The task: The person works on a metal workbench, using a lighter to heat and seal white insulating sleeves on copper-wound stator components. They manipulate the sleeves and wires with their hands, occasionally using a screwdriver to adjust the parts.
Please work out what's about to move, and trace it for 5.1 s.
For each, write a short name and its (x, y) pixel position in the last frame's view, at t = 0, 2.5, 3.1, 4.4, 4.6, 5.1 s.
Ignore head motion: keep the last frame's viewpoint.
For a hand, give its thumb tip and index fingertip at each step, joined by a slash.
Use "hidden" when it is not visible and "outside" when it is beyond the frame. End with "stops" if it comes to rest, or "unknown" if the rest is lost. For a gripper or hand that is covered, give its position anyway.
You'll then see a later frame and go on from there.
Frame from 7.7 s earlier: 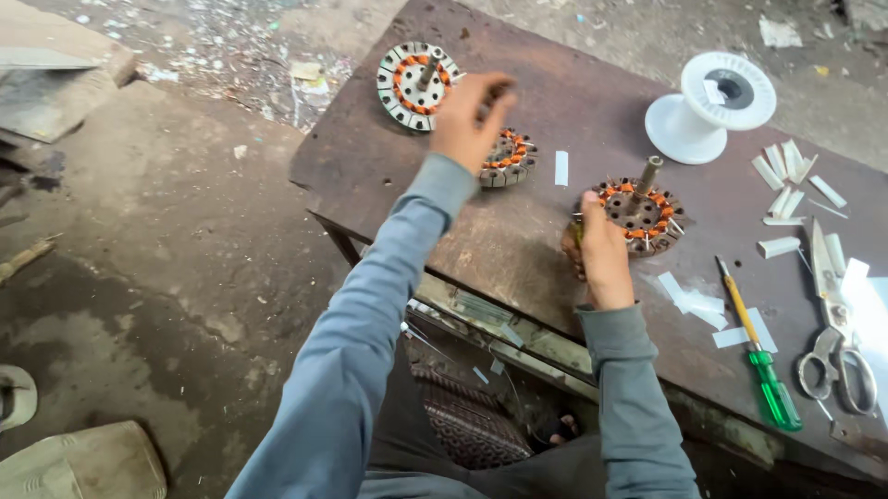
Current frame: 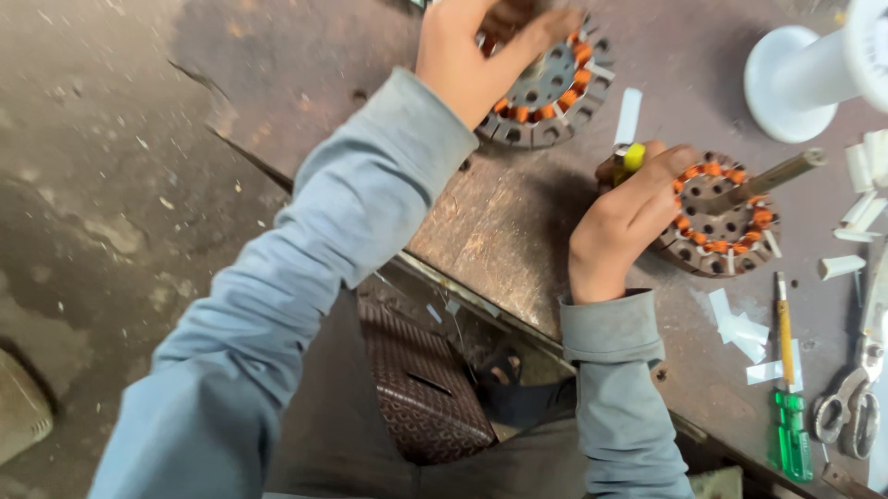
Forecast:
yellow lighter: (629, 162) hidden (590, 206) (591, 193) stops
dark grey copper-wound stator: (544, 79) (525, 57) (525, 57) (538, 135) stops
left hand: (561, 32)/outside outside (593, 135)/(590, 34) (568, 85)/(579, 37) (567, 88)/(582, 39) (575, 89)/(582, 42)
right hand: (686, 157)/(612, 179) (450, 62)/(451, 63) (621, 194)/(581, 211) (616, 180)/(598, 211) (614, 179)/(598, 212) (612, 179)/(594, 199)

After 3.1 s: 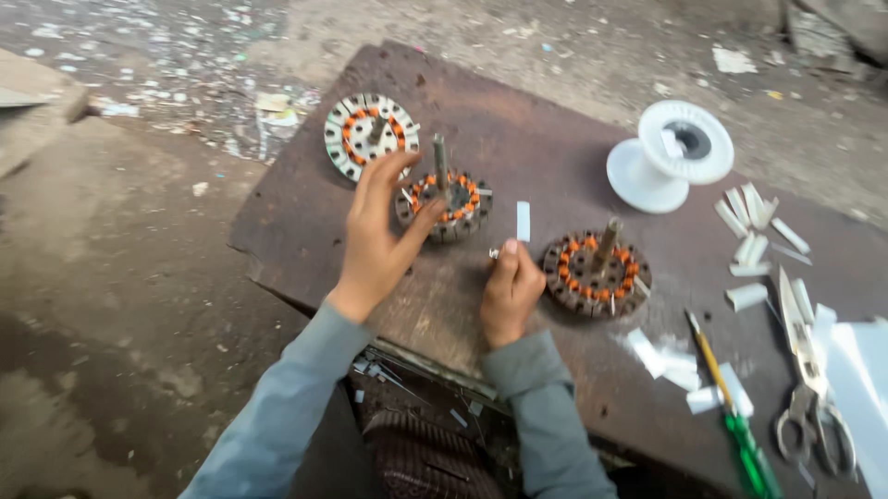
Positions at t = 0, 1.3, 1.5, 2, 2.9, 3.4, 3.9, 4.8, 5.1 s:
yellow lighter: (497, 259) (501, 252) (500, 252) (496, 252) (492, 252) (496, 250) (494, 247) (506, 243) (497, 249)
left hand: (438, 202)/(409, 153) (443, 185)/(433, 157) (443, 187)/(434, 158) (448, 186)/(435, 159) (445, 182)/(430, 156) (442, 182)/(429, 156) (441, 181)/(429, 155) (449, 186)/(439, 163) (452, 185)/(438, 163)
right hand: (510, 243)/(496, 267) (509, 236)/(513, 265) (508, 236)/(514, 265) (504, 237)/(506, 257) (501, 237)/(502, 260) (504, 235)/(508, 260) (501, 235)/(507, 260) (518, 227)/(514, 260) (504, 233)/(506, 263)

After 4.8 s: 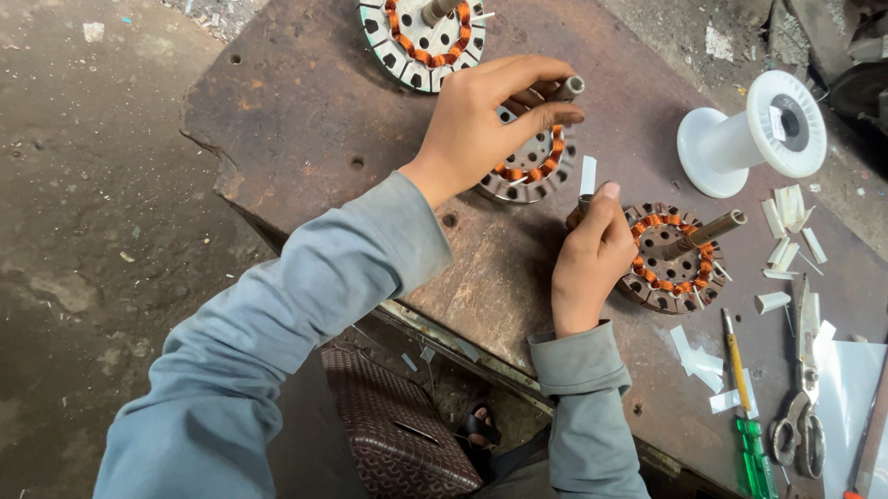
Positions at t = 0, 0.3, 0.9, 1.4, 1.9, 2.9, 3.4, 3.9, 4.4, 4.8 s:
yellow lighter: (583, 207) (566, 211) (550, 214) (546, 210) (546, 209) (581, 199) (578, 205) (556, 200) (539, 198) (539, 198)
left hand: (566, 113)/(564, 74) (567, 113)/(561, 73) (567, 116)/(565, 76) (567, 115)/(559, 75) (567, 115)/(561, 77) (561, 104)/(549, 74) (558, 107)/(550, 77) (561, 110)/(554, 81) (564, 123)/(556, 93) (563, 122)/(557, 92)
right hand: (612, 191)/(581, 229) (588, 194)/(567, 230) (571, 197)/(556, 223) (568, 194)/(555, 221) (568, 193)/(555, 220) (613, 189)/(571, 217) (611, 190)/(573, 223) (576, 182)/(557, 213) (562, 174)/(549, 205) (563, 177)/(548, 208)

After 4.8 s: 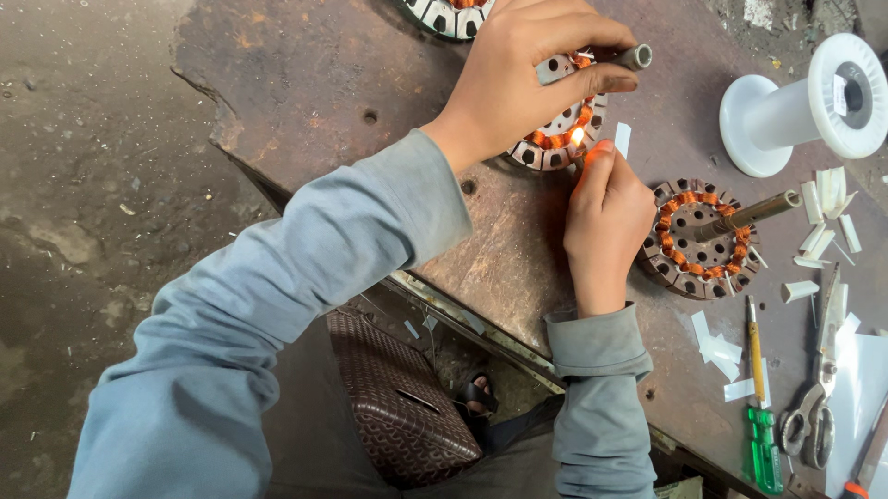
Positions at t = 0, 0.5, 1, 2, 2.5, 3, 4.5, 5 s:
yellow lighter: (577, 166) (579, 166) (580, 165) (644, 178) (672, 148) (628, 147) (576, 153) (572, 150)
dark grey copper-wound stator: (552, 116) (554, 113) (558, 113) (575, 98) (646, 54) (669, 33) stops
silver copper-wound stator with green rim: (451, 10) (451, 10) (451, 10) (451, 10) (451, 10) hidden (505, 78) (501, 75)
left hand: (621, 78)/(620, 39) (623, 68)/(623, 41) (633, 68)/(626, 41) (644, 43)/outside (706, 7)/outside unknown
right hand: (608, 144)/(586, 178) (611, 143)/(587, 181) (614, 143)/(588, 181) (697, 183)/(644, 173) (700, 158)/(652, 158) (660, 145)/(615, 162) (605, 131)/(583, 167) (600, 132)/(581, 166)

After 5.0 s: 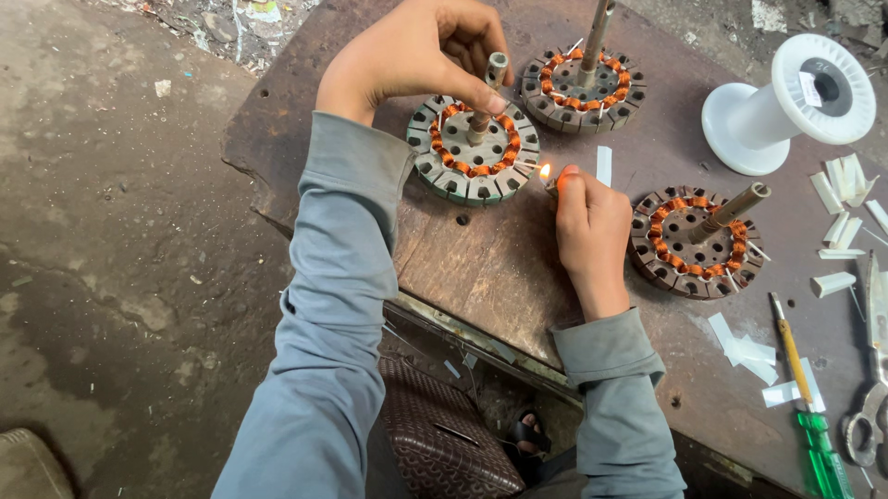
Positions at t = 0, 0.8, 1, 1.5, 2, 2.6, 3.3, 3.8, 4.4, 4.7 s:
yellow lighter: (554, 190) (551, 190) (584, 183) (569, 186) (564, 184) (540, 188) (531, 186) stops
left hand: (494, 110)/(498, 76) (492, 112)/(501, 80) (490, 110)/(504, 78) (501, 111)/(516, 78) (497, 106)/(524, 72) (506, 111)/(536, 83) (507, 119)/(539, 89) (508, 120)/(540, 85) (508, 114)/(541, 90) (515, 119)/(541, 91)
right hand: (571, 171)/(567, 201) (571, 171)/(565, 200) (614, 154)/(573, 188) (588, 160)/(572, 199) (581, 160)/(568, 192) (554, 164)/(545, 195) (548, 168)/(542, 199) stops

